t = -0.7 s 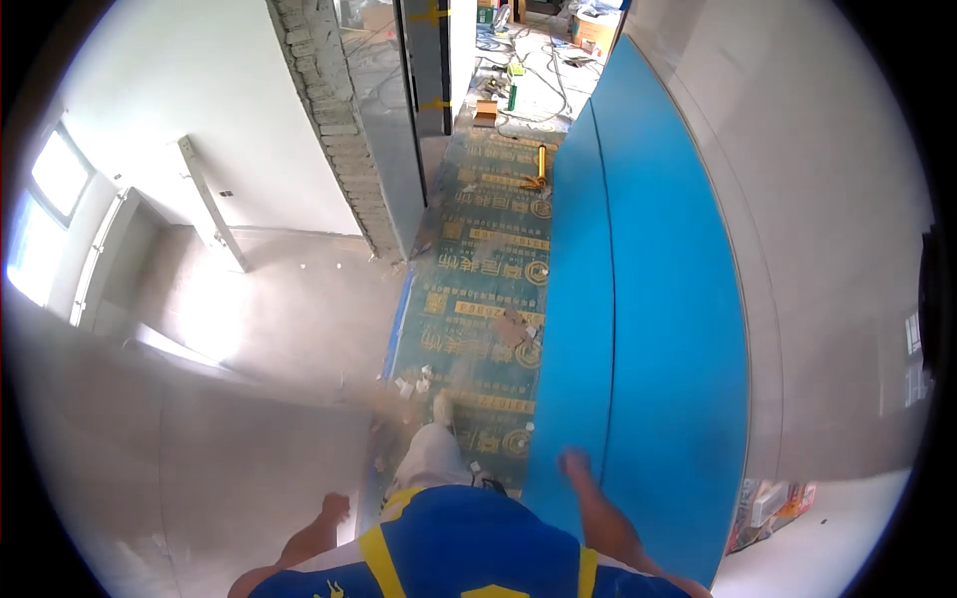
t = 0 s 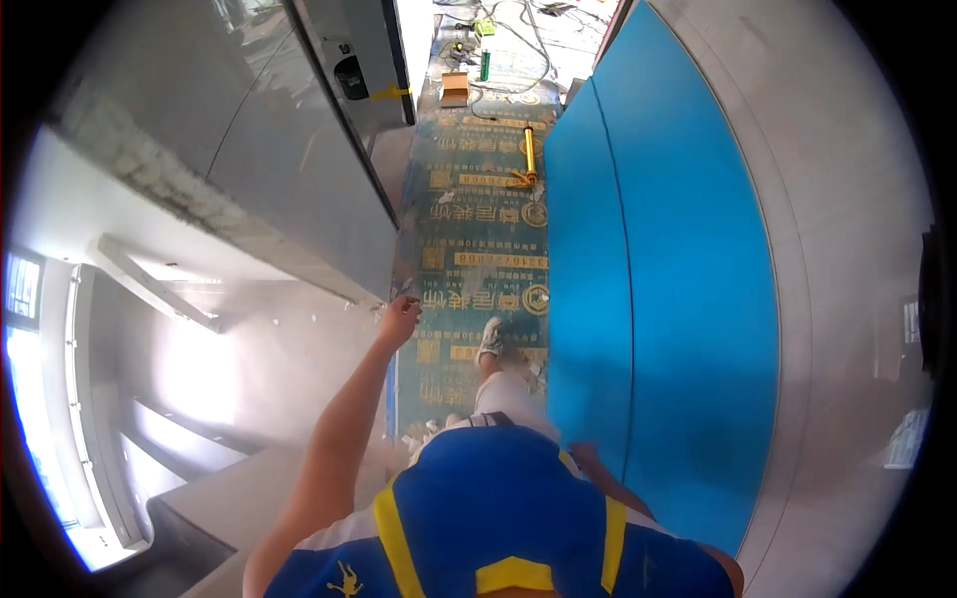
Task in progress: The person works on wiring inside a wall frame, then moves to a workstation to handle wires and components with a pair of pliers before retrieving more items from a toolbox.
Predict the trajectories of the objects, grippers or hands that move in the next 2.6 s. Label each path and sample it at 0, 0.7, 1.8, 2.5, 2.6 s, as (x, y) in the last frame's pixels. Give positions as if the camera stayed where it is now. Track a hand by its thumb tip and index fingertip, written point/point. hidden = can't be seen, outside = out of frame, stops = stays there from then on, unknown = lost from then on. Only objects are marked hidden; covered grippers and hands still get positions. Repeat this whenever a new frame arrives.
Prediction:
left hand: (414, 307)/(416, 308) (398, 326)/(398, 334) (447, 105)/(444, 111) (503, 27)/(505, 31) (501, 28)/(504, 33)
right hand: (569, 440)/(568, 444) (564, 206)/(563, 213) (577, 53)/(576, 59) (588, 34)/(590, 39) (585, 29)/(587, 33)

